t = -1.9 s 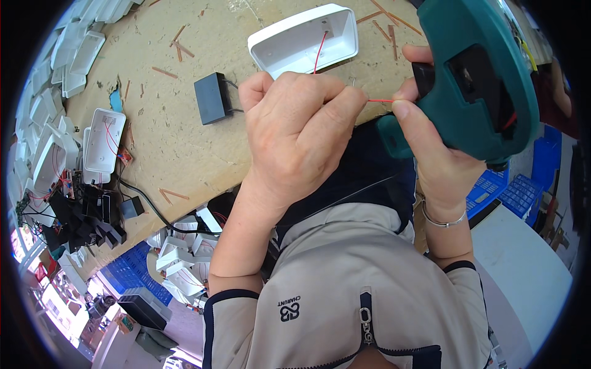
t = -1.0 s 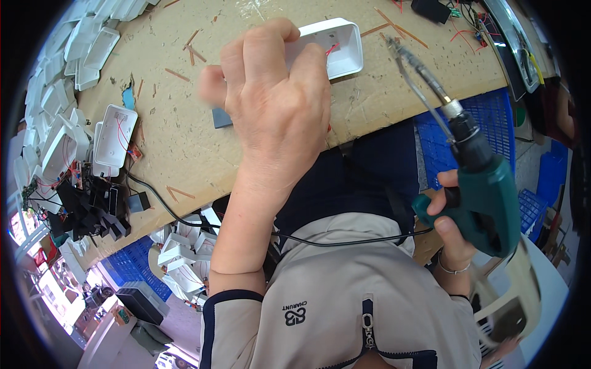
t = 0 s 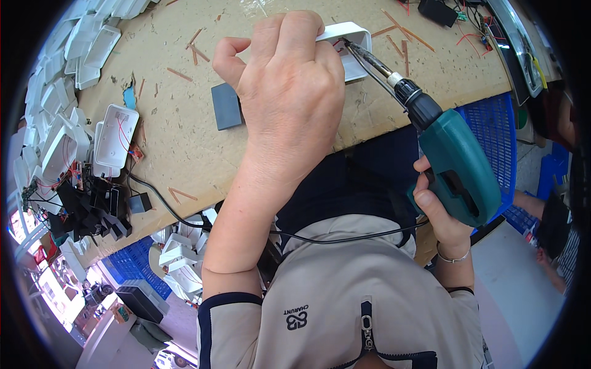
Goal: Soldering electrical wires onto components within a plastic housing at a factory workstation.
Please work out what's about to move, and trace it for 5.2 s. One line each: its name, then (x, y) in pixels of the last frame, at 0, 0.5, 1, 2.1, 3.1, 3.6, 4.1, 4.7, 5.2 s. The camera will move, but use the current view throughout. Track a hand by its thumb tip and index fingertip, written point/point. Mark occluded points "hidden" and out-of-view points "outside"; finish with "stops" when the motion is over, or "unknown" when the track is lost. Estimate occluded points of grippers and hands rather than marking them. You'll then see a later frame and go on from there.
green soldering gun: (450, 152) (451, 147) (449, 149) (446, 151) (465, 181) (466, 182) (490, 177) (500, 138) (493, 130)
white plastic housing: (334, 52) (335, 52) (334, 52) (334, 52) (335, 52) (335, 53) (337, 55) (29, 256) hidden
black box with wired circuit board: (227, 106) (227, 106) (227, 106) (227, 106) (227, 106) (227, 106) (227, 106) (92, 252) hidden
left hand: (321, 52)/(317, 61) (320, 53)/(316, 62) (318, 53)/(314, 63) (331, 50)/(325, 57) (331, 54)/(328, 57) (333, 55)/(328, 57) (333, 86)/(307, 30) (38, 270)/(33, 244) (36, 195)/(40, 196)
right hand: (415, 196)/(429, 153) (416, 191)/(431, 156) (416, 192)/(429, 160) (411, 196)/(429, 148) (422, 222)/(438, 169) (425, 219)/(438, 170) (459, 213)/(467, 152) (479, 169)/(475, 119) (472, 164)/(470, 113)

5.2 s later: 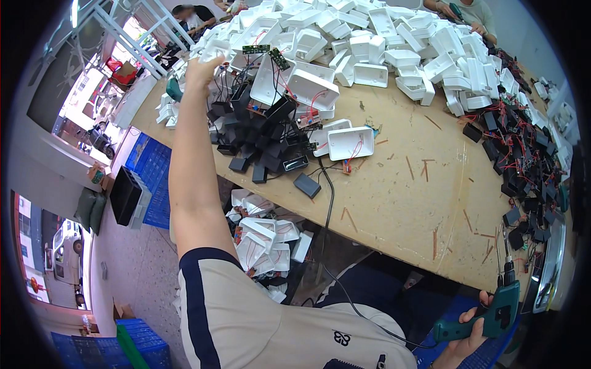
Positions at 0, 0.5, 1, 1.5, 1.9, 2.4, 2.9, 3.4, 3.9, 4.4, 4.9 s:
green soldering gun: (500, 306) (499, 307) (503, 304) (504, 305) (504, 314) (504, 315) (504, 315) (504, 271) (505, 263) (496, 304) (474, 321)
white plastic housing: (370, 76) (370, 76) (357, 67) (406, 101) (463, 228) (466, 222) stops
black box with wired circuit board: hidden hidden hidden hidden hidden hidden (467, 155) (403, 193) (392, 217) stops
left hand: (221, 51)/(216, 56) (191, 47)/(189, 55) (380, 75)/(375, 71) (401, 92)/(403, 89) (461, 229)/(471, 214) (500, 154)/(509, 162) (490, 103)/(492, 103) (441, 198)/(454, 195) (451, 246)/(459, 241) (454, 236)/(460, 235) (465, 231)/(466, 225)
right hand: (481, 318)/(494, 296) (479, 318)/(491, 296) (485, 317)/(495, 294) (486, 319)/(494, 294) (484, 326)/(495, 301) (487, 326)/(497, 303) (487, 325)/(496, 302) (491, 286)/(493, 257) (493, 272)/(494, 248) (474, 314)/(490, 291) (451, 328)/(462, 312)

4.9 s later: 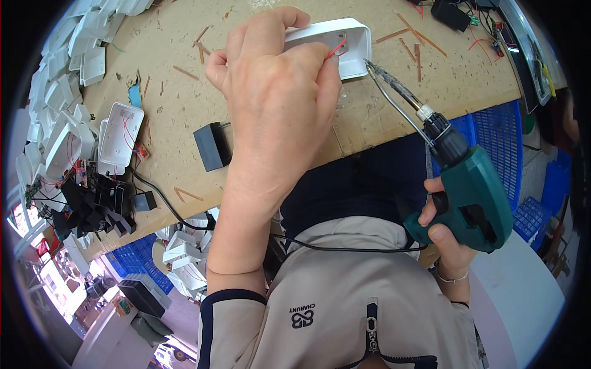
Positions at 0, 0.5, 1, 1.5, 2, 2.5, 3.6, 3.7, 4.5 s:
green soldering gun: (471, 189) (459, 183) (457, 169) (456, 163) (459, 160) (459, 159) (459, 160) (458, 160) (469, 186)
left hand: (333, 65)/(327, 55) (335, 59)/(330, 56) (349, 40)/(345, 40) (341, 38)/(337, 38) (340, 35)/(336, 36) (344, 41)/(340, 42) unknown
right hand: (434, 228)/(443, 175) (419, 223)/(433, 169) (414, 210)/(431, 160) (412, 206)/(430, 158) (415, 208)/(433, 167) (416, 210)/(436, 168) (415, 208)/(438, 154) (414, 208)/(440, 153) (423, 229)/(441, 171)

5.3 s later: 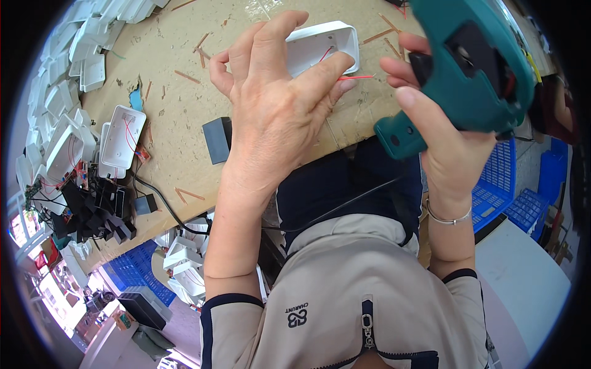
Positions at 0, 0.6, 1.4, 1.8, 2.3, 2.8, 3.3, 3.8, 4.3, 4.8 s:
green soldering gun: (469, 63) (441, 47) (492, 156) (456, 183) (449, 169) (439, 148) (436, 132) (442, 130) (441, 129) (445, 132)
left hand: (337, 83)/(338, 63) (333, 86)/(337, 68) (316, 54)/(312, 50) (318, 48)/(315, 47) stops
right hand: (412, 94)/(435, 34) (384, 76)/(391, 42) (436, 182)/(458, 129) (415, 208)/(425, 171) (408, 203)/(414, 164) (404, 189)/(411, 145) (406, 174)/(414, 138) (409, 171)/(421, 147) (409, 171)/(421, 144) (415, 175)/(423, 135)

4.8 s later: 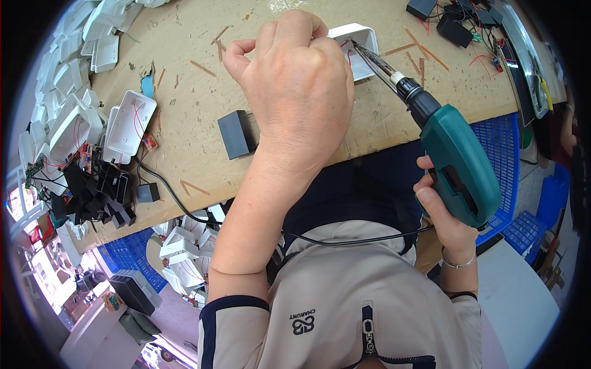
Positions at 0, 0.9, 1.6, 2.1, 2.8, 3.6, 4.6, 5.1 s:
green soldering gun: (454, 152) (452, 149) (473, 180) (489, 174) (495, 139) (493, 140) (481, 136) (508, 159)
white plastic housing: hidden (343, 53) (342, 51) (340, 52) (30, 196) hidden hidden hidden
black box with wired circuit board: (236, 135) (236, 135) (236, 135) (236, 135) (87, 225) hidden hidden hidden
white plastic housing: hidden hidden hidden hidden hidden hidden outside (353, 37)
right hand: (420, 190)/(433, 153) (416, 188)/(431, 160) (428, 213)/(445, 165) (450, 195)/(467, 151) (466, 174)/(478, 125) (460, 176)/(473, 118) (447, 168)/(463, 119) (477, 188)/(486, 136)

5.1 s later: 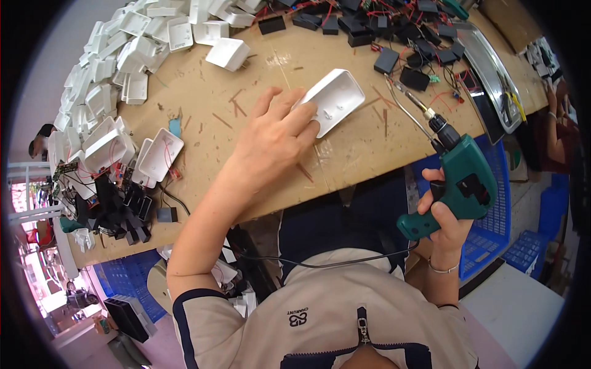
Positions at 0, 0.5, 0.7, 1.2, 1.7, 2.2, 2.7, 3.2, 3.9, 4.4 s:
green soldering gun: (464, 175) (478, 184) (484, 188) (473, 180) (475, 178) (484, 173) (487, 183) (491, 180) (476, 174) (468, 174)
white plastic housing: (331, 101) (340, 125) (309, 102) (341, 119) stops
black box with wired circuit board: hidden hidden hidden hidden hidden hidden (347, 42) outside (238, 118) (238, 113)
left hand: (303, 131)/(308, 122) (364, 101)/(381, 101) (322, 81)/(323, 77) (320, 120)/(324, 96) (337, 78)/(331, 44) (386, 19)/outside (333, 42)/(342, 31) outside (248, 170)/(248, 140) (261, 143)/(265, 126)
right hand: (437, 204)/(445, 162) (450, 211)/(458, 171) (458, 212)/(466, 175) (449, 202)/(457, 169) (450, 201)/(457, 167) (464, 192)/(468, 163) (467, 202)/(472, 174) (470, 204)/(473, 169) (453, 207)/(452, 165) (446, 209)/(443, 164)

